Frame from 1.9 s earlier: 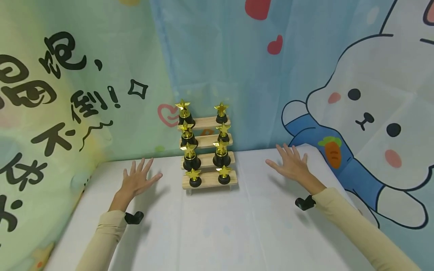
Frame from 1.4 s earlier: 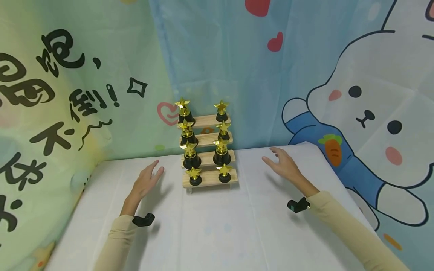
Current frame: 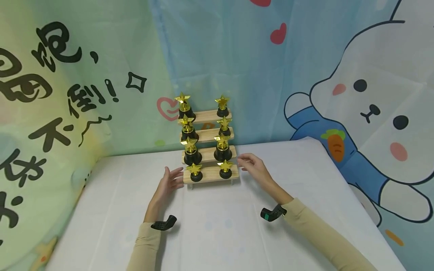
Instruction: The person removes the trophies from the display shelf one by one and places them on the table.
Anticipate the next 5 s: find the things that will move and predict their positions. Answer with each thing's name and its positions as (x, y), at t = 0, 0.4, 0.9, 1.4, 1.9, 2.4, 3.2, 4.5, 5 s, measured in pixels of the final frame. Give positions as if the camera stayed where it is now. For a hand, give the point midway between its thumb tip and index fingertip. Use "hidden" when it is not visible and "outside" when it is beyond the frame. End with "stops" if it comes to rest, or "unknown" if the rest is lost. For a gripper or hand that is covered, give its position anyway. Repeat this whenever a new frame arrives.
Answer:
small gold star trophy: (225, 170) (225, 170) (225, 170) (225, 170) (225, 170) (217, 177) (200, 188) (197, 199) (196, 200)
left hand: (187, 165) (196, 170) stops
right hand: (245, 157) (240, 159) (237, 161) (236, 161) (237, 162) (230, 169) (213, 180) (207, 192) (208, 193)

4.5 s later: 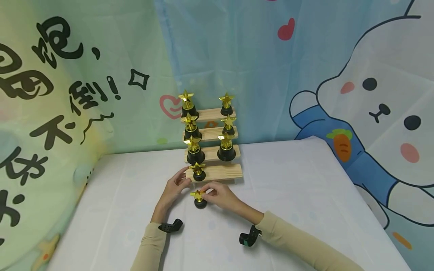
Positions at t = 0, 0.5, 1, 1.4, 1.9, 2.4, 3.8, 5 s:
right hand: (211, 192) (211, 193) (211, 194) (211, 194) (213, 191) (217, 178) (211, 164) (217, 169)

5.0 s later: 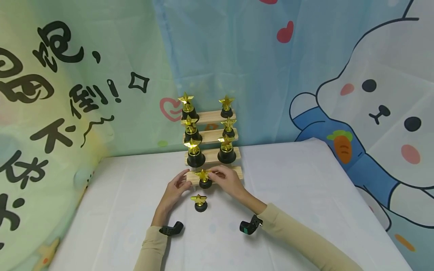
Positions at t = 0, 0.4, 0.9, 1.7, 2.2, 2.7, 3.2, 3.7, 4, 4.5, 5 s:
small gold star trophy: (204, 178) (208, 181) (213, 187) (219, 199) (221, 201) stops
right hand: (217, 172) (221, 174) (227, 179) (233, 191) (234, 193) (235, 195) (235, 196) (235, 195) (238, 191) (244, 180) (247, 167)

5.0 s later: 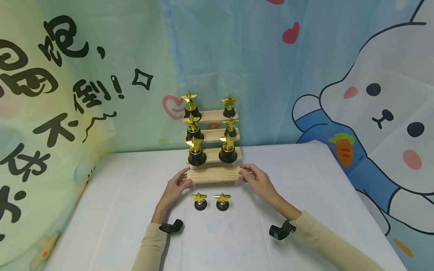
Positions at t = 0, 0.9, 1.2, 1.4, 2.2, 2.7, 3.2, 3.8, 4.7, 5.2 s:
large gold star trophy: (228, 150) (228, 150) (228, 150) (228, 150) (228, 150) (227, 150) (228, 153) (232, 159) (243, 175) (247, 187)
right hand: (248, 168) (246, 140) (243, 137) (240, 137) (239, 138) (239, 139) (240, 141) (245, 148) (256, 163) (262, 175)

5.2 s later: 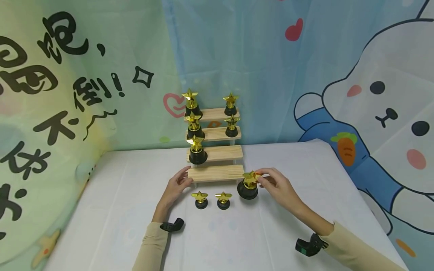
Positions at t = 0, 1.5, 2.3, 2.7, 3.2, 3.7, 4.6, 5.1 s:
large gold star trophy: (248, 186) (248, 201) stops
right hand: (264, 174) (262, 191) (261, 191) (262, 188) (264, 180) (255, 166) (225, 141) (213, 137)

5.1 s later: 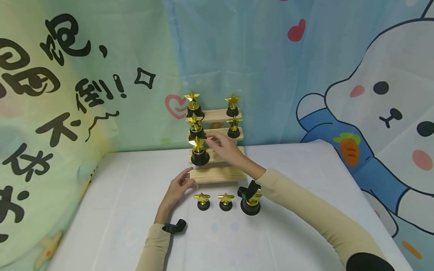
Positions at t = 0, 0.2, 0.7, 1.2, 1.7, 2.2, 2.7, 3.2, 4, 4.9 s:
large gold star trophy: (199, 152) (199, 152) (199, 152) (199, 152) (200, 153) (203, 156) (203, 162) (209, 165) (225, 166) (247, 172)
right hand: (215, 138) (213, 139) (210, 140) (210, 141) (211, 142) (215, 144) (215, 150) (221, 153) (236, 154) (258, 159)

